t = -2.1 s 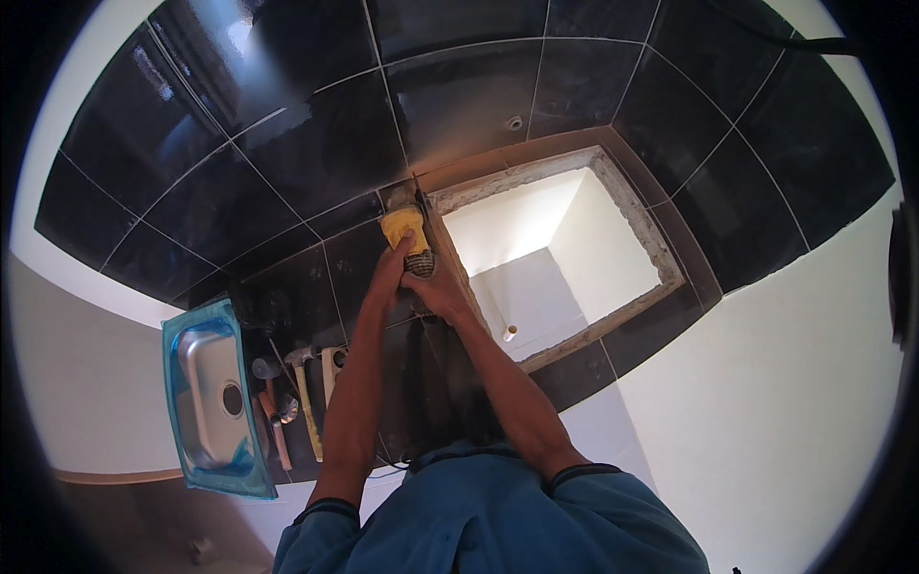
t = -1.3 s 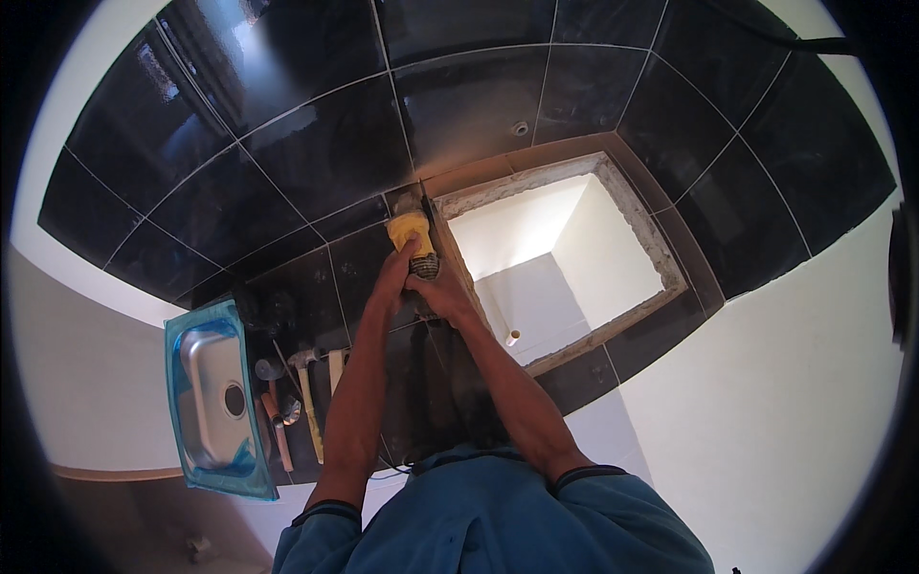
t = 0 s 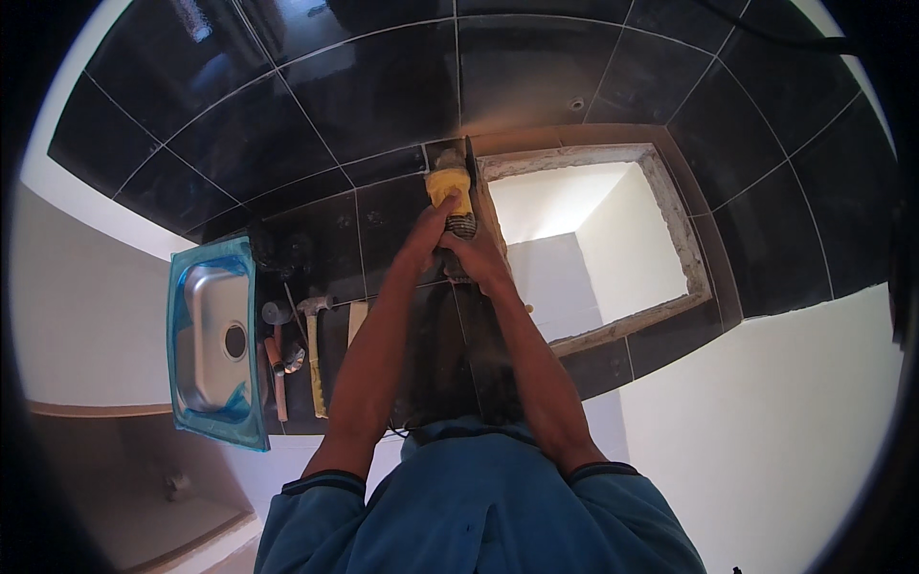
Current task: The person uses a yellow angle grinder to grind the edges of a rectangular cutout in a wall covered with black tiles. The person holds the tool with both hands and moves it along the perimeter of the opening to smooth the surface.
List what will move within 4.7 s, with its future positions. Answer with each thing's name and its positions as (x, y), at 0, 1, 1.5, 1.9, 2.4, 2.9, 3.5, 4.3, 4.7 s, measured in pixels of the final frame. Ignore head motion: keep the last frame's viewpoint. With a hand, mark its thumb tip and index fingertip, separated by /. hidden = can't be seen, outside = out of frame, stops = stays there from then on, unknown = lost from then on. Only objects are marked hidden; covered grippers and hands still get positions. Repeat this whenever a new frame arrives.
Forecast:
yellow angle grinder: (452, 195) (454, 201) (457, 206) (459, 221) (460, 222) (462, 234) (464, 242) (470, 261) (471, 270)
left hand: (455, 192)/(465, 206) (458, 196)/(467, 209) (462, 203)/(469, 215) (461, 217)/(472, 227) (464, 220)/(474, 229) (467, 231)/(476, 238) (469, 239)/(479, 246) (473, 257)/(483, 263) (476, 269)/(487, 273)
right hand: (440, 238)/(444, 230) (443, 242)/(448, 235) (446, 252)/(451, 240) (449, 267)/(457, 251) (451, 269)/(454, 258) (453, 276)/(457, 263) (454, 290)/(463, 274) (459, 309)/(466, 290) (461, 322)/(472, 299)

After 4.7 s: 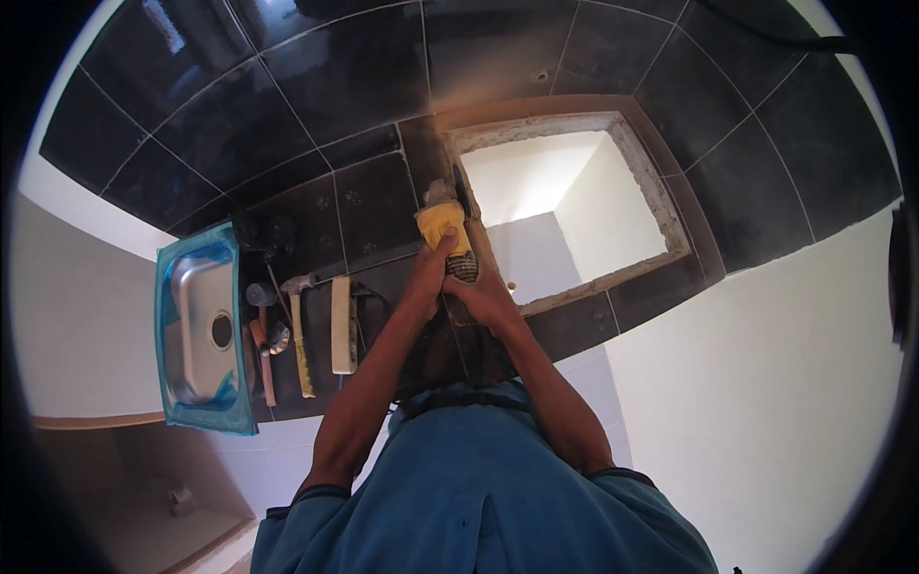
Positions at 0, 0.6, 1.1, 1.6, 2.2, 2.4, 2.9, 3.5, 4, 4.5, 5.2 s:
yellow angle grinder: (447, 231) (453, 241) (457, 257) (458, 261) (460, 270) (462, 281) (463, 286) (468, 298) (468, 301) (471, 309) (473, 321)
left hand: (452, 229)/(463, 235) (456, 241)/(468, 246) (461, 256)/(472, 260) (462, 260)/(472, 263) (464, 271)/(473, 272) (467, 280)/(474, 281) (468, 286)/(475, 286) (473, 297)/(480, 298) (473, 303)/(480, 303) (474, 309)/(481, 310) (478, 323)/(484, 320)
right hand: (440, 279)/(450, 260) (447, 292)/(457, 272) (453, 309)/(462, 293) (454, 312)/(461, 298) (456, 323)/(468, 306) (458, 334)/(473, 315) (460, 340)/(475, 320) (463, 351)/(480, 331) (463, 354)/(481, 333) (464, 364)/(482, 342) (467, 377)/(484, 353)

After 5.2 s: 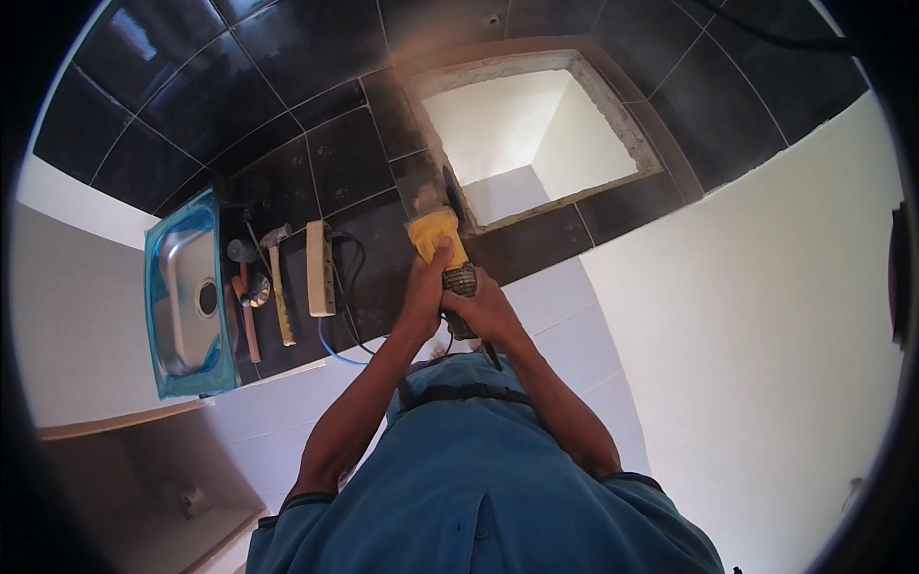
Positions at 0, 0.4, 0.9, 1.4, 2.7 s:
left hand: (445, 241)/(453, 243) (447, 246)/(454, 247) (450, 254)/(456, 254) stops
right hand: (438, 297)/(458, 279) (442, 303)/(459, 287) (444, 310)/(462, 293) (445, 314)/(463, 300) (445, 316)/(466, 289)

